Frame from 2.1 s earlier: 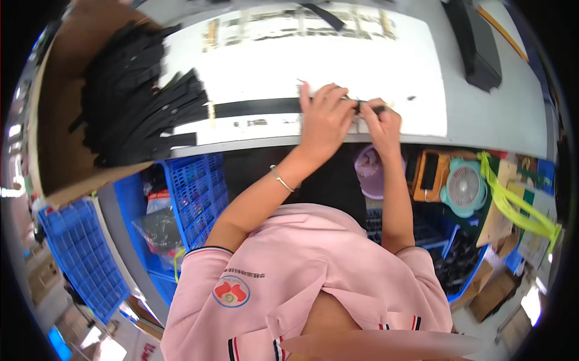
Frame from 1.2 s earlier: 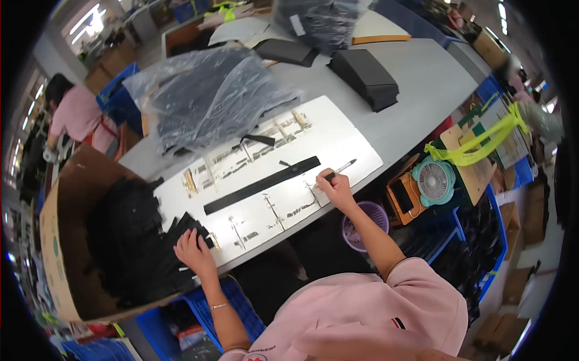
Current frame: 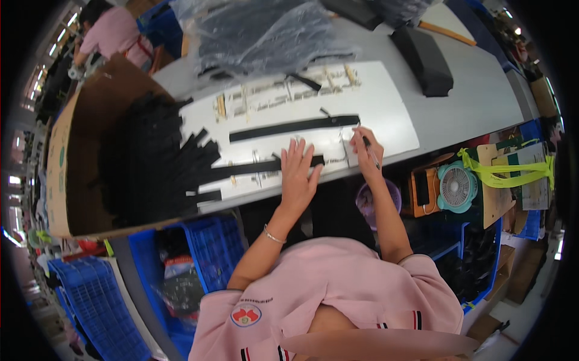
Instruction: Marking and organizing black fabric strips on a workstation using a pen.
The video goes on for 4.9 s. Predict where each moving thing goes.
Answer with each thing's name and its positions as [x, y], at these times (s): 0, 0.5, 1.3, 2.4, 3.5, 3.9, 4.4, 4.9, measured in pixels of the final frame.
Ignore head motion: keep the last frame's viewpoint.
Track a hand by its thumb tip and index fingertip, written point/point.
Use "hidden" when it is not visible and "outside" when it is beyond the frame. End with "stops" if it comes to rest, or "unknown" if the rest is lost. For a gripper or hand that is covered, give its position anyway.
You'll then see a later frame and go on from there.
pen: [370, 149] [329, 191] [370, 170] [286, 152] [331, 142] [331, 144] [331, 145] [370, 134]
black zipper strip: [262, 167] [262, 170] [297, 158] hidden [299, 158] stops
left hand: [318, 167]/[312, 147] [298, 184]/[281, 163] [271, 185]/[251, 168] unknown
right hand: [357, 134]/[353, 130] [321, 173]/[322, 160] [363, 154]/[363, 144] [267, 157]/[269, 159] [312, 143]/[312, 150] [311, 145]/[311, 151] [311, 153]/[311, 160] [353, 133]/[349, 139]

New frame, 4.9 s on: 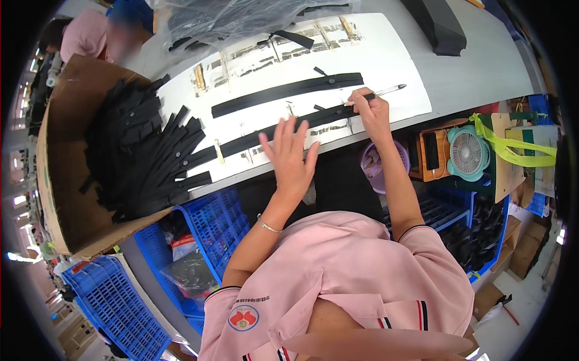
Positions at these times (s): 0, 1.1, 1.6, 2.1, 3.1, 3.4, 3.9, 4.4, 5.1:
pen: [375, 95] [364, 98] [389, 99] [384, 99] [385, 98] [344, 139] [373, 138] [373, 141] [281, 115]
black zipper strip: [297, 125] [293, 125] [290, 111] [282, 86] stops
black zipper strip: hidden hidden hidden hidden [229, 139] [257, 131] [290, 118] [293, 123] [288, 126]
left hand: [315, 144]/[306, 124] [338, 118]/[336, 111] [334, 117]/[324, 97] [237, 153]/[237, 130] [253, 132]/[249, 127] [312, 128]/[309, 114] [296, 146]/[278, 124] [272, 162]/[246, 142] [274, 161]/[248, 142]
right hand: [354, 94]/[350, 101] [346, 102]/[347, 108] [369, 95]/[362, 101] [364, 95]/[358, 100] [362, 90]/[356, 86] [333, 122]/[328, 107] [366, 117]/[360, 103] [367, 117]/[362, 104] [258, 125]/[258, 128]

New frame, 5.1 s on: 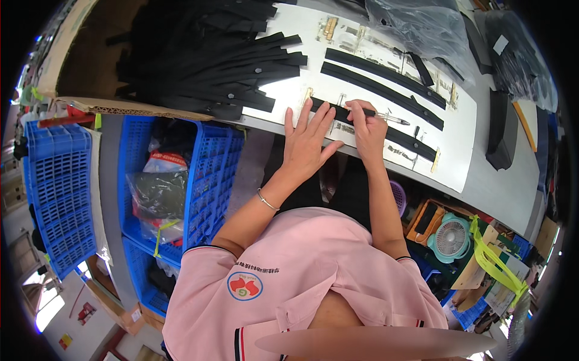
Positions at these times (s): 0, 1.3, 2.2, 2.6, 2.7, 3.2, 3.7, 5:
pen: [378, 115] [411, 135] [405, 134] [409, 137] [427, 148] [438, 152] [431, 151] [445, 162]
black zipper strip: [375, 127] [374, 127] [372, 128] [373, 128] [373, 128] [374, 129] [375, 129] [383, 95]
left hand: [338, 144]/[331, 112] [335, 144]/[328, 111] [369, 158]/[372, 130] [365, 156]/[369, 130] [365, 156]/[369, 130] [392, 157]/[396, 140] [406, 148]/[409, 145] [390, 119]/[397, 104]
right hand: [354, 106]/[347, 108] [388, 122]/[378, 126] [386, 127]/[381, 134] [392, 133]/[385, 137] [410, 140]/[401, 143] [427, 140]/[417, 142] [421, 139]/[414, 141] [434, 147]/[425, 146]

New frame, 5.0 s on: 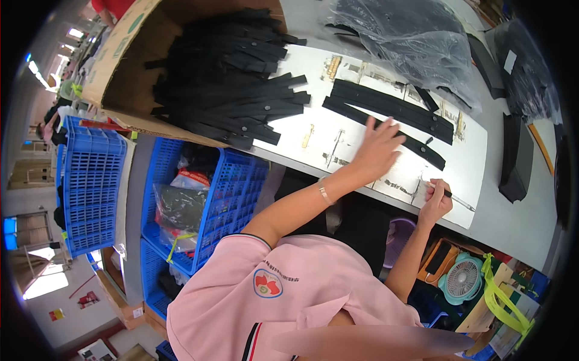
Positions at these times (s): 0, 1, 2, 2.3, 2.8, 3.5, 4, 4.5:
pen: [451, 196] [393, 196] [423, 213] [405, 174] [386, 151] [381, 151] [370, 149] [365, 151]
black zipper strip: hidden [332, 140] [374, 162] stops
left hand: [393, 153]/[400, 137] [386, 183]/[391, 163] [339, 175]/[330, 143] [347, 178]/[338, 145] unknown
right hand: [440, 181]/[431, 181] [402, 181]/[407, 166] [425, 193]/[432, 178] [386, 158]/[382, 148] [364, 137]/[361, 136] [353, 139]/[353, 143] [345, 140]/[348, 143] [339, 147]/[342, 151]

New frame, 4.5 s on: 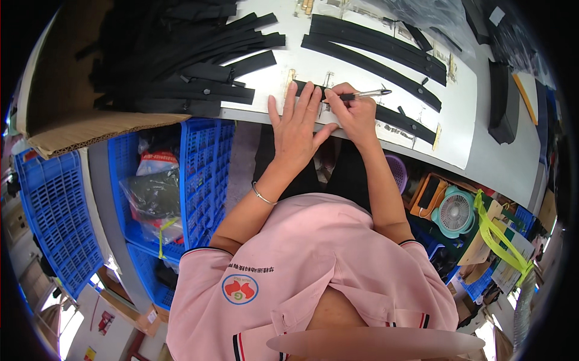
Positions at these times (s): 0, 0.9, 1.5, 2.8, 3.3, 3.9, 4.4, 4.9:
pen: [357, 95] [409, 117] [402, 113] [434, 129] [431, 124] [445, 132] [446, 124] [434, 107]
black zipper strip: [367, 107] [367, 108] [368, 109] hidden [366, 107] [366, 68] [374, 68] [374, 68]
right hand: [327, 93]/[330, 97] [388, 101]/[385, 106] [380, 106]/[377, 111] [418, 117]/[415, 121] [414, 118]/[411, 123] [436, 115]/[433, 107] [438, 108]/[433, 101] [439, 99]/[433, 91]

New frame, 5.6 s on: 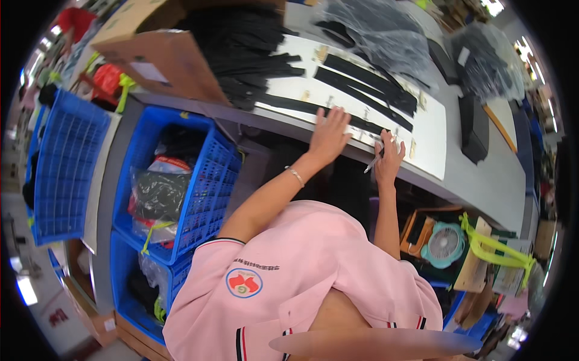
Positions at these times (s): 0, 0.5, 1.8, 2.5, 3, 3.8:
pen: [375, 158] [399, 174] [355, 118] [353, 121] [395, 132] [389, 138]
black zipper strip: [321, 111] [361, 123] stops
left hand: [350, 135]/[347, 116] [334, 129]/[327, 105] [329, 139]/[324, 114] [328, 139]/[324, 115] [326, 139]/[323, 115] [346, 142]/[344, 118]
right hand: [378, 145]/[384, 133] [402, 159]/[409, 150] [338, 110]/[337, 112] [333, 114]/[332, 117] [379, 122]/[373, 125] [375, 126]/[371, 129]

